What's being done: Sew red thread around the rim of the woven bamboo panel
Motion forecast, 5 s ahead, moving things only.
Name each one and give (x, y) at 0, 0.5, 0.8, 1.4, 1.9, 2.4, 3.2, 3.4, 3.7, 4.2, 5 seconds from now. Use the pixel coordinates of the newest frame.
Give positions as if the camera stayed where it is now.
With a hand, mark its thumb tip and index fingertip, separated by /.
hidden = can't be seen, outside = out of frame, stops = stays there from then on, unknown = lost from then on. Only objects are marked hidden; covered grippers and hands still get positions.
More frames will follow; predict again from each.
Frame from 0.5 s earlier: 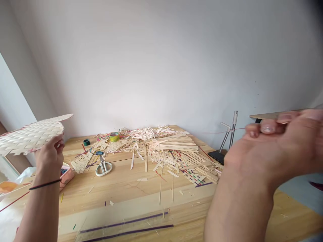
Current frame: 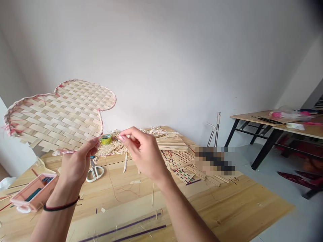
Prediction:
woven bamboo panel: (62, 116) (66, 113) (66, 111) (69, 103) (70, 106) (72, 103) (81, 98) (79, 98) (76, 103) (80, 118) (83, 111)
red thread with needle: (115, 188) (115, 182) (115, 181) (116, 181) (112, 183) (115, 183) (122, 183) stops
left hand: (99, 138)/(92, 141) (106, 142)/(102, 150) (107, 143)/(104, 149) (107, 144)/(101, 151) (107, 144)/(101, 151) (108, 145)/(103, 150) (109, 144)/(101, 155) (108, 145)/(99, 156) (109, 145)/(100, 155) (110, 143)/(105, 152) (109, 144)/(103, 150)
right hand: (120, 137)/(119, 141) (118, 141)/(116, 144) (119, 141)/(116, 144) (119, 141)/(117, 146) (119, 141)/(118, 146) (121, 143)/(118, 148) (118, 142)/(118, 146) (118, 143)/(120, 149) (115, 146)/(117, 148) (113, 141)/(115, 148) (116, 136)/(113, 141)

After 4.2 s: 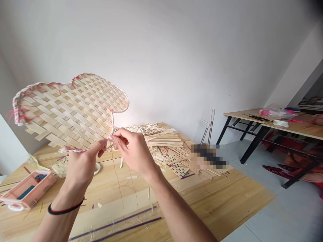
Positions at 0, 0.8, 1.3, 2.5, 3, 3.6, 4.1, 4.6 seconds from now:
woven bamboo panel: (73, 112) (76, 104) (87, 107) (3, 132) (27, 116) (65, 104) (63, 95) (60, 93)
red thread with needle: (118, 178) (116, 178) (116, 179) hidden (145, 160) (115, 177) (114, 173) (112, 172)
left hand: (106, 139)/(100, 148) (105, 139)/(98, 146) (107, 140)/(99, 146) (44, 138)/(37, 150) (66, 131)/(63, 130) (99, 138)/(98, 143) (100, 139)/(102, 143) (101, 139)/(100, 143)
right hand: (109, 136)/(111, 143) (112, 131)/(110, 136) (110, 132)/(112, 139) unknown

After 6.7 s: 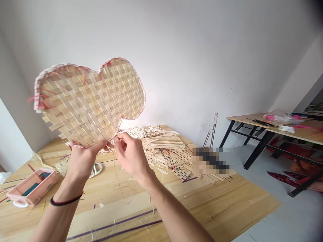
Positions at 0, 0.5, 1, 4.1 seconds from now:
woven bamboo panel: (93, 102) (89, 100) (84, 98) (37, 119)
red thread with needle: (117, 175) (114, 174) (116, 173) (142, 152)
right hand: (116, 140)/(114, 144) (113, 138)/(114, 144) (117, 132)/(115, 141) (190, 112)/(192, 117)

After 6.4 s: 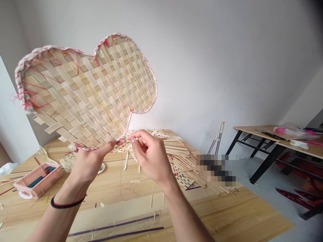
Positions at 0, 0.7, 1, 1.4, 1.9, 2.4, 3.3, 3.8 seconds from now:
woven bamboo panel: (91, 94) (109, 96) (110, 100) (115, 102) (95, 100) (96, 102) (99, 104) hidden
red thread with needle: (122, 175) (111, 184) (105, 184) (125, 140) (123, 139) stops
left hand: (108, 150)/(107, 142) (117, 144)/(119, 144) (118, 144)/(119, 144) (120, 142)/(119, 142) (118, 138)/(117, 137) (119, 140)/(116, 142) (118, 143)/(115, 143) unknown
right hand: (132, 140)/(129, 145) (131, 142)/(129, 146) (129, 141)/(127, 146) (127, 140)/(125, 144) (125, 139)/(124, 145) (125, 138)/(124, 145) (124, 138)/(124, 144) (128, 132)/(123, 138)

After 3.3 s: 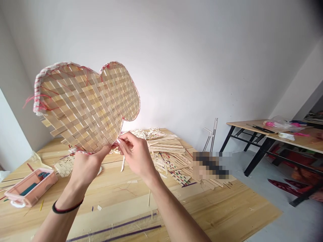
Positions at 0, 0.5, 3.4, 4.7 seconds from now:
woven bamboo panel: (91, 106) hidden (26, 101) outside
red thread with needle: (117, 141) (116, 141) (144, 177) (142, 155)
right hand: (118, 140)/(118, 146) (121, 133)/(117, 140) (166, 120)/(167, 123) (203, 114)/(208, 117)

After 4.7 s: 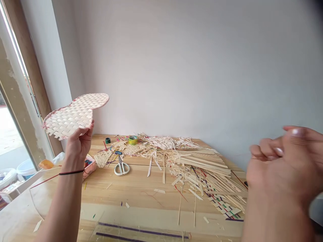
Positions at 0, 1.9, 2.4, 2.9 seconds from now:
woven bamboo panel: (75, 114) hidden (129, 106) (130, 106)
red thread with needle: (177, 165) (156, 187) stops
right hand: (277, 129)/(286, 134) (165, 143)/(161, 147) (166, 145)/(163, 149) (166, 145)/(163, 149)

